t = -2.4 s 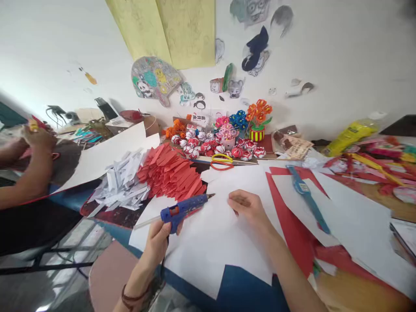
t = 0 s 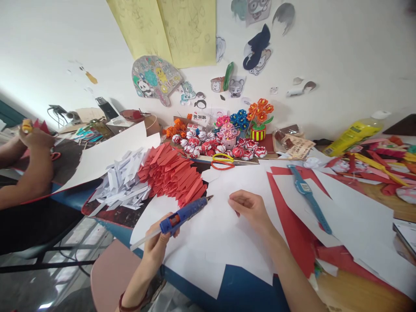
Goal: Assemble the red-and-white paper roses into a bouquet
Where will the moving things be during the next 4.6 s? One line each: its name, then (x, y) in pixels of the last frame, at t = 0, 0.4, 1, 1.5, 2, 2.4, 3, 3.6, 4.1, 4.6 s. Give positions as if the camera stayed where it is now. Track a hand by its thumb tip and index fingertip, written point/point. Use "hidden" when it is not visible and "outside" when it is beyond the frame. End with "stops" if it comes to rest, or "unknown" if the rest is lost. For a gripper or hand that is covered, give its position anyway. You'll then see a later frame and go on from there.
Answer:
blue hot glue gun: (183, 215) (182, 215) (181, 214) (181, 215) (180, 216) (181, 215) (180, 216) (193, 209) (199, 205) (202, 207)
small white paper piece: (226, 215) (226, 215) (226, 215) (226, 215) (226, 215) (227, 215) (225, 216) (231, 202) stops
left hand: (167, 229)/(175, 230) (167, 229)/(174, 232) (166, 229)/(175, 231) (166, 228)/(174, 230) (166, 229)/(172, 232) (167, 228)/(174, 230) (166, 229)/(174, 221) (191, 221)/(190, 221) (199, 214)/(194, 223) (204, 214)/(200, 220)
right hand: (229, 201)/(230, 201) (230, 201)/(230, 201) (229, 201)/(230, 201) (231, 202)/(231, 201) (230, 202)/(231, 203) (230, 202)/(231, 203) (229, 203)/(229, 203) (234, 192)/(234, 194) (236, 197)/(235, 197) (236, 198)/(235, 200)

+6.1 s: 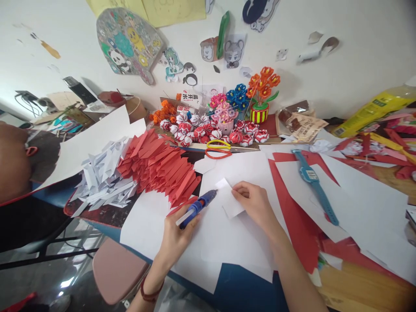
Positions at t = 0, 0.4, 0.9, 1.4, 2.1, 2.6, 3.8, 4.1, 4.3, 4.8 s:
left hand: (198, 215)/(199, 207) (195, 213)/(192, 221) (197, 213)/(195, 215) (197, 213)/(196, 212) (198, 214)/(197, 212) (199, 214)/(198, 205) unknown

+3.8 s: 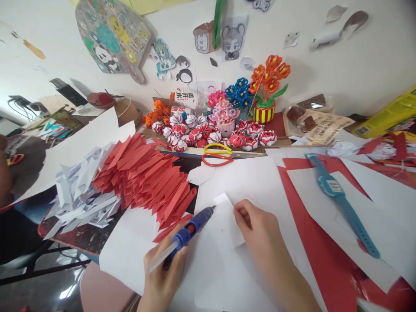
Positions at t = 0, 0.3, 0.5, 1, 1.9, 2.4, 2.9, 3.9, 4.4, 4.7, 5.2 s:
blue hot glue gun: hidden hidden (193, 231) (197, 232) (196, 242) (191, 251) (184, 263) hidden hidden (194, 271) (192, 273)
small white paper piece: (229, 220) (230, 221) (230, 220) (231, 220) (230, 221) (229, 214) (228, 223) (233, 225) (236, 225) (235, 227) (234, 230)
right hand: (237, 212)/(236, 220) (238, 212)/(236, 220) (237, 212)/(236, 220) (238, 212)/(237, 221) (238, 213)/(235, 220) (242, 207)/(238, 211) (243, 212)/(241, 212) (247, 214)/(248, 217) (248, 216)/(248, 217) (246, 217)/(246, 219) (244, 221)/(244, 222)

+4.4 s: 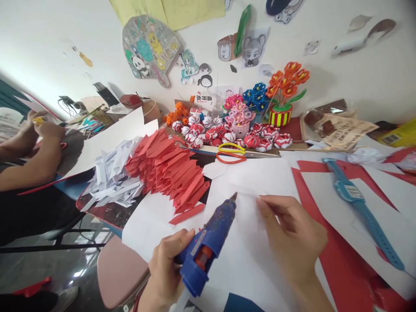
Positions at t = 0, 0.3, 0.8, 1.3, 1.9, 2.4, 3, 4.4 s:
blue hot glue gun: hidden (209, 242) (207, 243) (203, 241) (205, 247) (207, 249) (206, 249) (211, 254)
small white paper piece: (248, 207) (247, 209) (246, 211) (245, 214) (241, 218) stops
right hand: (260, 200)/(260, 201) (258, 201)/(258, 203) (256, 204)/(256, 206) (254, 207)/(256, 208) (253, 210)/(253, 211) (253, 210)/(252, 211) (254, 210)/(253, 211) (258, 212)/(255, 215)

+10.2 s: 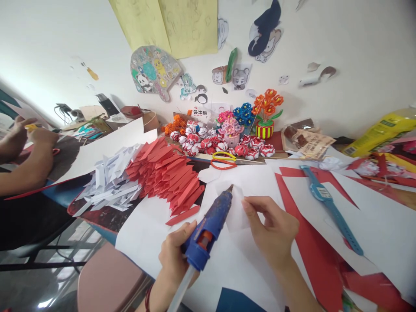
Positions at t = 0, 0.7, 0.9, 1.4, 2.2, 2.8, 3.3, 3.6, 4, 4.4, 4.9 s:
blue hot glue gun: (209, 228) (212, 213) (213, 215) (213, 210) (213, 208) (214, 211) (214, 210) (215, 211) (214, 209) (215, 213) (214, 214)
left hand: (200, 237)/(194, 225) (204, 232)/(197, 220) (206, 231)/(199, 219) (205, 228)/(200, 215) (205, 226)/(200, 214) (206, 227)/(201, 216) (206, 227)/(201, 216) (209, 229)/(202, 217) (208, 228)/(202, 215) (208, 228)/(202, 218) (205, 227)/(199, 218)

